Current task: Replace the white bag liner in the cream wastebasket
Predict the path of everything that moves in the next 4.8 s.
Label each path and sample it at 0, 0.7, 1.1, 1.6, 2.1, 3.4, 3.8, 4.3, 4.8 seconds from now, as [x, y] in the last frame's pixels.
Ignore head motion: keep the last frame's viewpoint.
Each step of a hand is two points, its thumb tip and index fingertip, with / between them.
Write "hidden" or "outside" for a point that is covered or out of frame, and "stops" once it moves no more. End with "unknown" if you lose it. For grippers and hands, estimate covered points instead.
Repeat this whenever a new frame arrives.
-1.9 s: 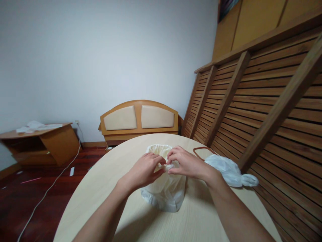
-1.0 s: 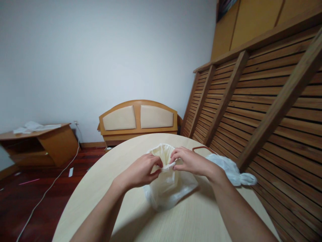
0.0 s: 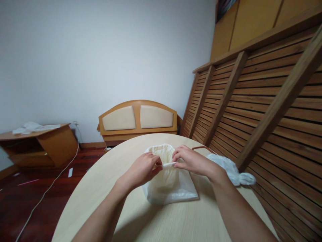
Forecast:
left hand: [160, 168]/[160, 168] [174, 166]/[172, 162] [166, 165]/[166, 167] [170, 166]/[168, 166] [162, 166]/[162, 166] [156, 168]/[159, 163] [157, 167]/[158, 164] [153, 166]/[153, 166] [159, 167]/[157, 166]
right hand: [172, 167]/[172, 165] [175, 171]/[172, 163] [174, 166]/[173, 164] [173, 166]/[171, 165] [174, 166]/[172, 164] [170, 170]/[168, 164] [163, 169]/[159, 165] [165, 167]/[164, 168] [168, 171]/[164, 164]

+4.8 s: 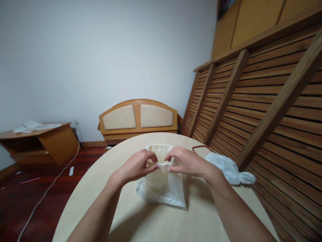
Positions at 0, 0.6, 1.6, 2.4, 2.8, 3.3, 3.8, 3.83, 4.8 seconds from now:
left hand: [159, 166]/[157, 165] [171, 168]/[169, 166] [158, 155]/[156, 151] [149, 156]/[152, 153] [152, 158]/[154, 156] [154, 160]/[158, 157] [150, 152]/[150, 150] [151, 152]/[150, 150] [166, 173]/[166, 171]
right hand: [167, 170]/[164, 163] [173, 169]/[171, 164] [171, 149]/[172, 148] [173, 155]/[168, 150] [176, 156]/[173, 156] [168, 158]/[167, 156] [170, 149]/[170, 152] [170, 149]/[170, 153] [172, 150]/[176, 152]

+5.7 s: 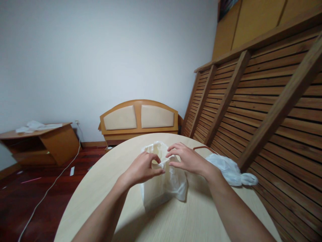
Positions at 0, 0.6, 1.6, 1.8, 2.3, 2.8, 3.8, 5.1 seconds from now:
white plastic bag liner: [163, 179] [163, 180] [162, 188] [161, 189] [161, 189] [160, 190] [160, 190] [160, 197]
small cream wastebasket: [158, 174] [159, 175] [162, 179] [162, 179] [163, 180] [162, 180] [162, 180] [165, 182]
left hand: [164, 169]/[160, 164] [165, 168]/[161, 167] [159, 154]/[160, 153] [156, 154]/[157, 155] [156, 155]/[157, 154] [157, 154]/[157, 152] [159, 153]/[154, 155] [163, 159]/[162, 159]
right hand: [169, 163]/[166, 159] [170, 165]/[169, 161] [167, 153]/[165, 153] [168, 153]/[167, 154] [168, 153]/[166, 154] [168, 153]/[164, 154] [165, 152]/[165, 153] [164, 184]/[166, 182]

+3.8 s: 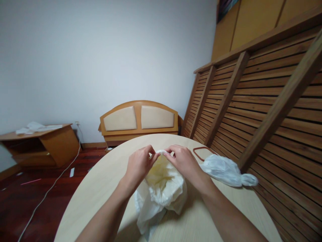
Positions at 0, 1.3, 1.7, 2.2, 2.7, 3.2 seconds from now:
white plastic bag liner: [159, 192] [160, 199] stops
left hand: [158, 154]/[153, 156] [162, 160]/[162, 160] [161, 158]/[161, 158] [162, 157]/[162, 158] [162, 157]/[161, 158] [161, 155]/[160, 156]
right hand: [164, 153]/[164, 154] [164, 185]/[166, 184] [166, 192]/[162, 190] [167, 186]/[165, 188] [167, 177]/[164, 178] [160, 172]/[157, 173]

